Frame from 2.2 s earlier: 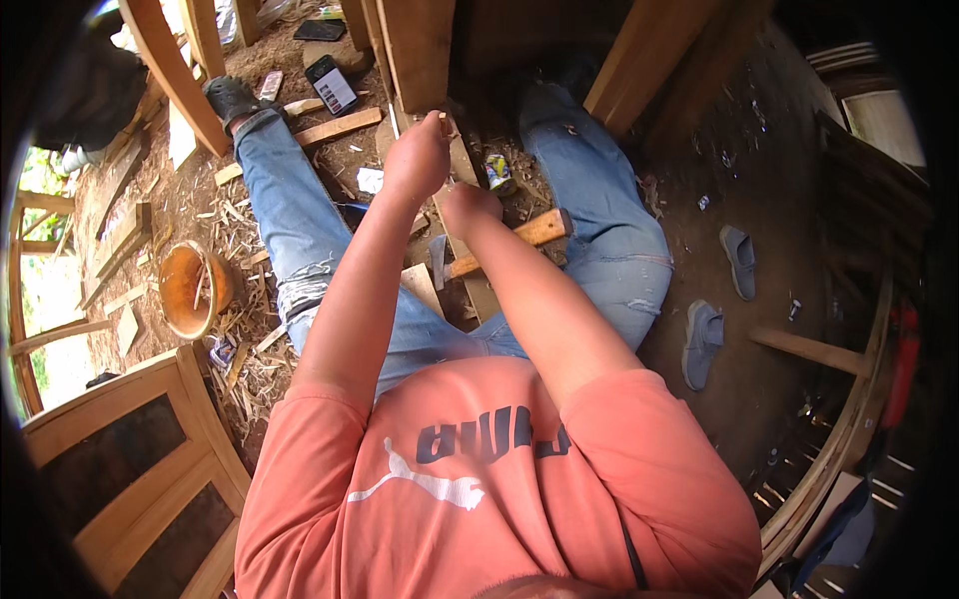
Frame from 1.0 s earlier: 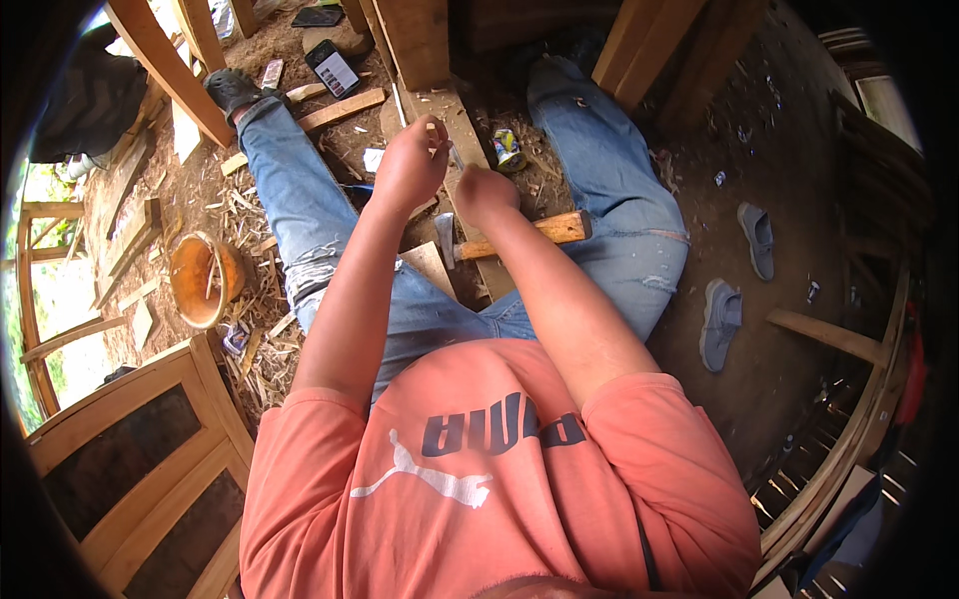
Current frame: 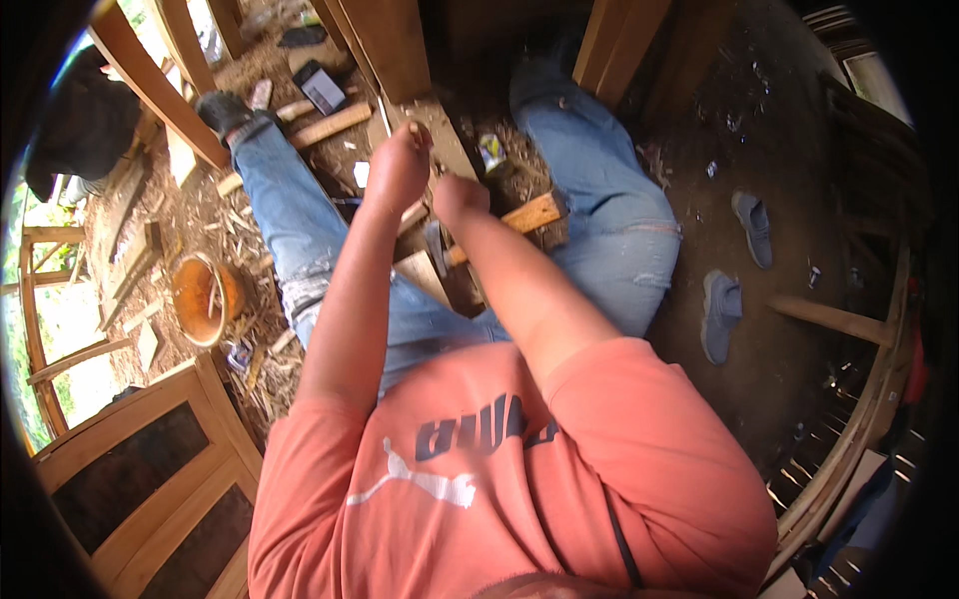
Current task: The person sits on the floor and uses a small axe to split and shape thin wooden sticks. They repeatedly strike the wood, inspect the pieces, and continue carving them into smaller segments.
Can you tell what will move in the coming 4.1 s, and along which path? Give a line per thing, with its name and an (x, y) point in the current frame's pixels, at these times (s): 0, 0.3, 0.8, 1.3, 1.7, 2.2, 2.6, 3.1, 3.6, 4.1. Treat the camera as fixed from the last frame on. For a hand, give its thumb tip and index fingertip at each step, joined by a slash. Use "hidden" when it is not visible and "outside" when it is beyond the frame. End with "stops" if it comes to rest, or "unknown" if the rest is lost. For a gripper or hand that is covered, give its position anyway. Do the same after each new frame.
left hand: (425, 149)/(423, 144) (419, 143)/(423, 138) (417, 156)/(417, 150) (419, 147)/(417, 141) (417, 141)/(417, 134) (416, 133)/(418, 125) (421, 140)/(418, 135) (411, 149)/(412, 142) stops

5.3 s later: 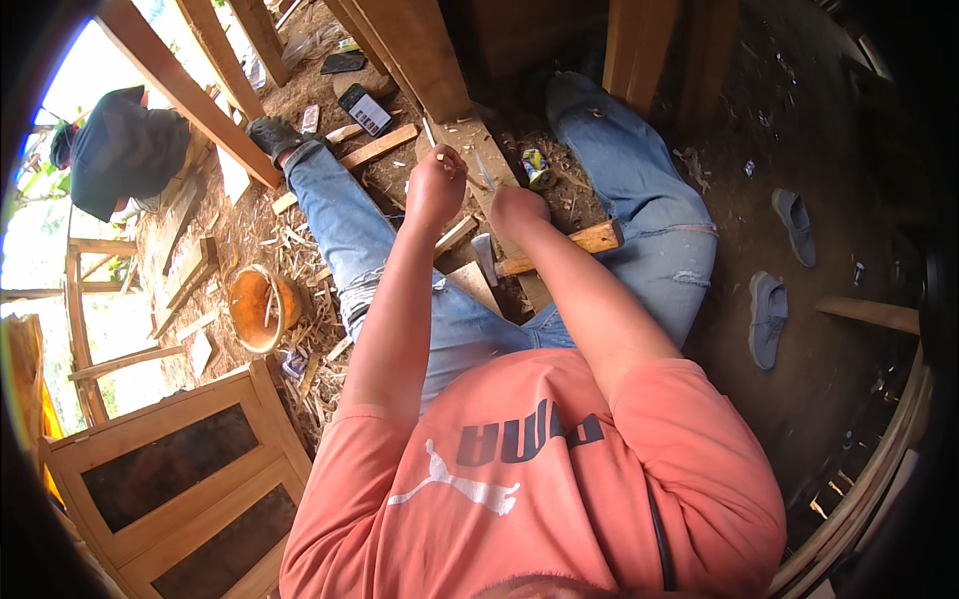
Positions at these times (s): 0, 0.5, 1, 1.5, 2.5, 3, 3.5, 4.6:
curved-blade knife: (494, 186) (488, 190) (487, 188) (482, 193) (488, 195) (489, 165) (512, 151) (554, 149)
thin wooden stick: (462, 174) (461, 169) (458, 172) (464, 172) (460, 174) (410, 192) (405, 203) (495, 230)
left hand: (459, 172)/(456, 166) (464, 165)/(458, 163) (459, 169)/(451, 165) (465, 168)/(459, 165) (457, 167)/(448, 164) (387, 194)/(365, 194) (363, 221)/(343, 215) (486, 235)/(504, 236)
right hand: (501, 207)/(503, 208) (496, 204)/(496, 211) (496, 211)/(496, 212) (497, 198)/(497, 210) (497, 206)/(496, 210) (484, 177)/(486, 180) (486, 175)/(487, 175) (523, 168)/(521, 163)

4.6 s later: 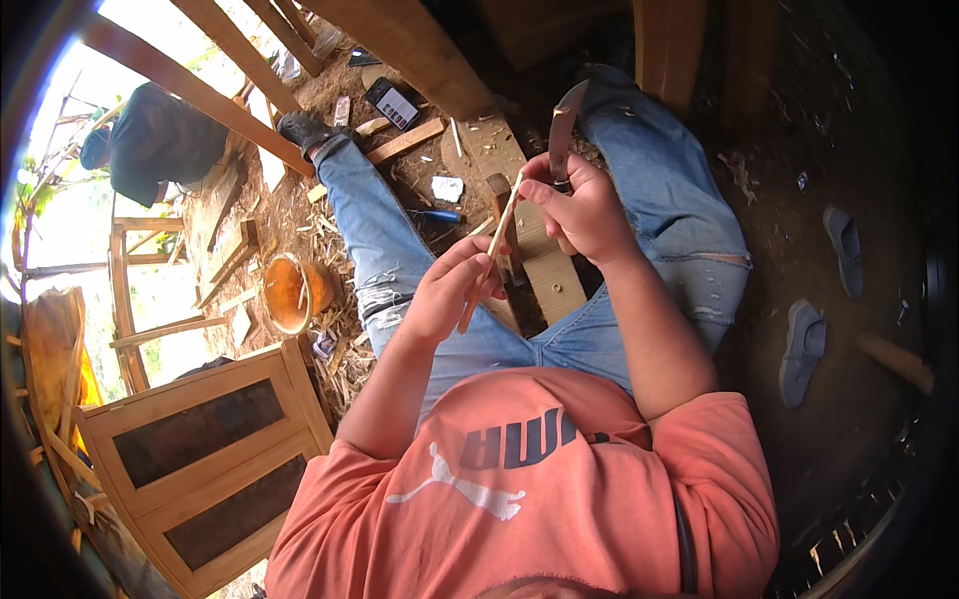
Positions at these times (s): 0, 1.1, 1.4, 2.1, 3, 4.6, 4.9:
curved-blade knife: (559, 162) (530, 173) (561, 179) (547, 215) (554, 207) (554, 234) (536, 207)
thin wooden stick: (491, 249) (506, 241) (503, 229) (524, 238) (528, 240) (513, 241) (512, 244)
left hand: (483, 253)/(505, 253) (501, 239)/(521, 241) (498, 233)/(516, 232) (522, 239)/(534, 244) (527, 237)/(538, 246) (514, 244)/(527, 246) (515, 252)/(522, 254)
right hand: (522, 184)/(522, 177) (521, 185)/(529, 184) (559, 193)/(569, 199) (542, 218)/(569, 220) (546, 213)/(581, 216) (548, 232)/(555, 226) (540, 220)/(549, 215)

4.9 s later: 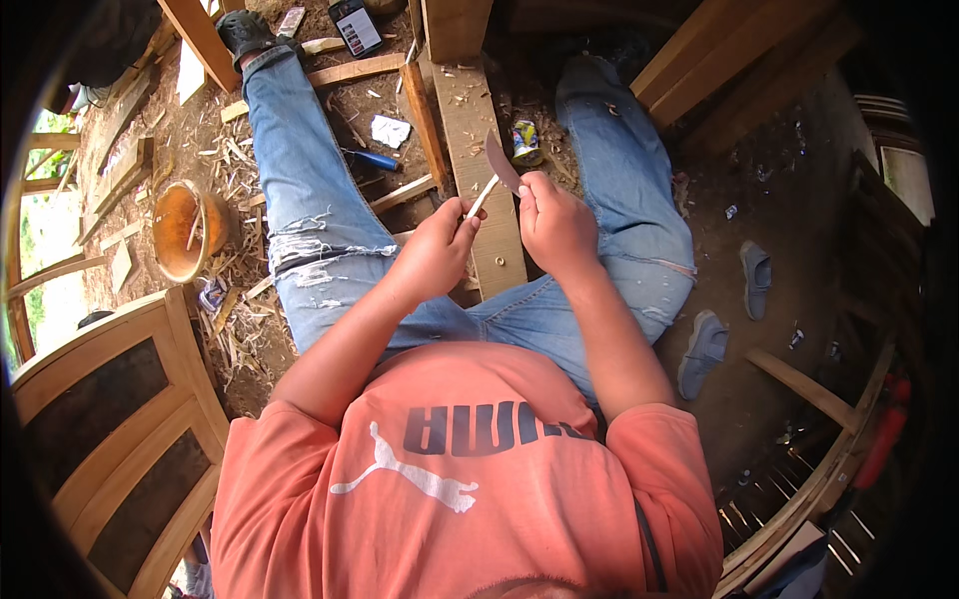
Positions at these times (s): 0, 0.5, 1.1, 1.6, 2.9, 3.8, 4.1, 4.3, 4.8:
curved-blade knife: (512, 177) (520, 178) (531, 175) (525, 183) (514, 201) (510, 201) (509, 201) (508, 201) (515, 208)
left hand: (479, 220)/(480, 222) (481, 222)/(475, 220) (482, 232)/(477, 221) (482, 227)/(472, 217) (490, 212)/(479, 189) (488, 208)/(487, 186) (484, 206)/(487, 195) (483, 207)/(489, 190) (489, 217)/(503, 190)
right hand: (514, 192)/(523, 189) (520, 187)/(532, 191) (529, 184)/(535, 192) (521, 193)/(530, 191) (497, 211)/(509, 206) (496, 213)/(513, 213) (496, 214)/(511, 213) (494, 213)/(507, 215) (498, 218)/(511, 222)

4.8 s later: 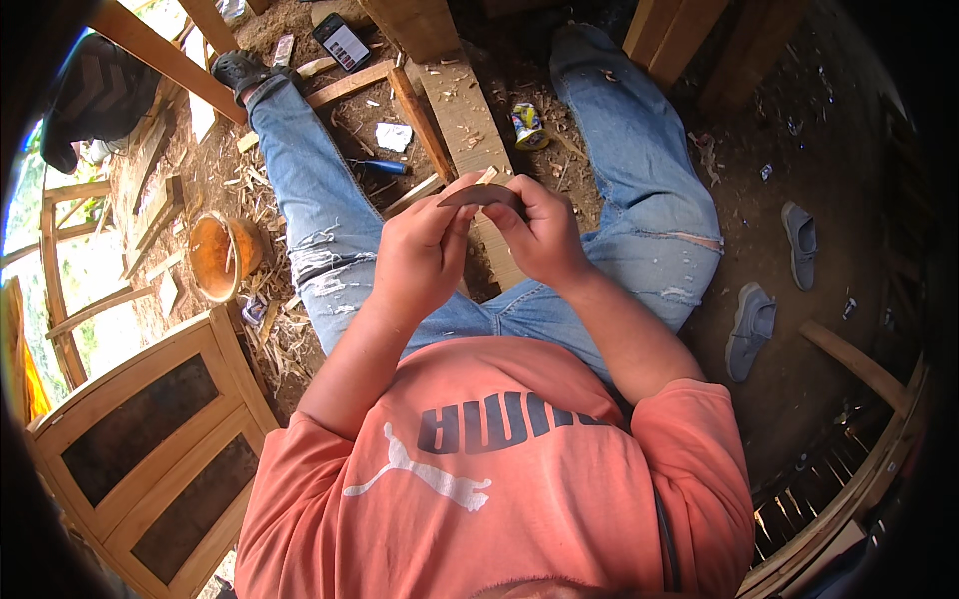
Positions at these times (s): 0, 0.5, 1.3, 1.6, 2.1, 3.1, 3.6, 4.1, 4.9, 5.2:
curved-blade knife: (499, 196) (497, 187) (491, 193) (488, 194) (498, 187) (502, 173) (512, 159) (511, 163) (495, 222) (502, 224)
thin wooden stick: (466, 204) (460, 200) (460, 252) (472, 249) (466, 177) (421, 132) (425, 137) (427, 141) (400, 143) (367, 125)
left hand: (469, 209)/(478, 180) (464, 199)/(464, 214) (469, 201)/(479, 205) (482, 203)/(486, 205) (457, 194)/(455, 173) (443, 123)/(416, 80) (419, 187)/(416, 178) (428, 150)/(422, 147) (409, 143)/(406, 143) (363, 134)/(373, 123)
right hand: (479, 209)/(500, 210) (480, 202)/(508, 200) (489, 197)/(521, 201) (494, 196)/(533, 203) (493, 183)/(534, 197) (512, 182)/(520, 167) (524, 180)/(530, 169) (521, 179)/(528, 171) (515, 207)/(513, 200) (431, 155)/(434, 153)

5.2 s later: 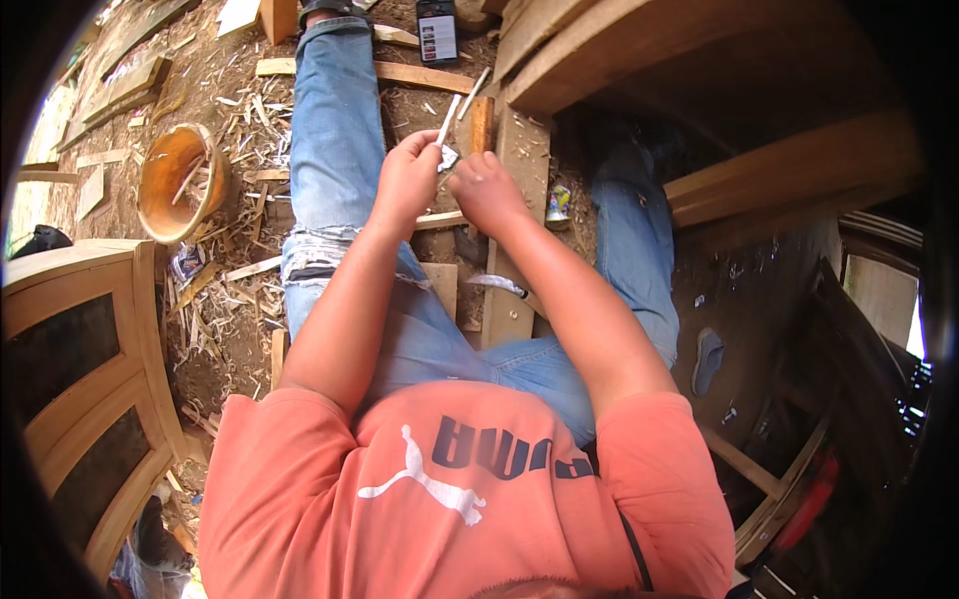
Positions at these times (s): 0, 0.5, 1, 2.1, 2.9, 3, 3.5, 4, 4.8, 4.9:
small axe with wooden handle: (478, 177) (489, 199) (559, 268) (549, 237) (546, 233) (545, 240) (538, 236) (558, 229) (537, 238) (537, 238)
thin wooden stick: (441, 138) (438, 162) (439, 153) (509, 148) (512, 150) (514, 150) (511, 148) (519, 153) (513, 146) (508, 146)
left hand: (436, 146)/(444, 138) (443, 135)/(447, 129) (473, 152)/(473, 148) (522, 163)/(505, 161) (523, 164)/(508, 162) (524, 164)/(508, 163) (520, 163)/(504, 159) (530, 168)/(513, 165) (520, 164)/(507, 160) (517, 163)/(508, 159)
right hand: (466, 192)/(467, 191) (481, 212)/(484, 209) (557, 274)/(566, 261) (529, 230)/(534, 220) (528, 230)/(532, 216) (525, 231)/(529, 218) (519, 231)/(527, 215) (537, 223)/(538, 215) (520, 230)/(525, 221) (521, 230)/(526, 220)

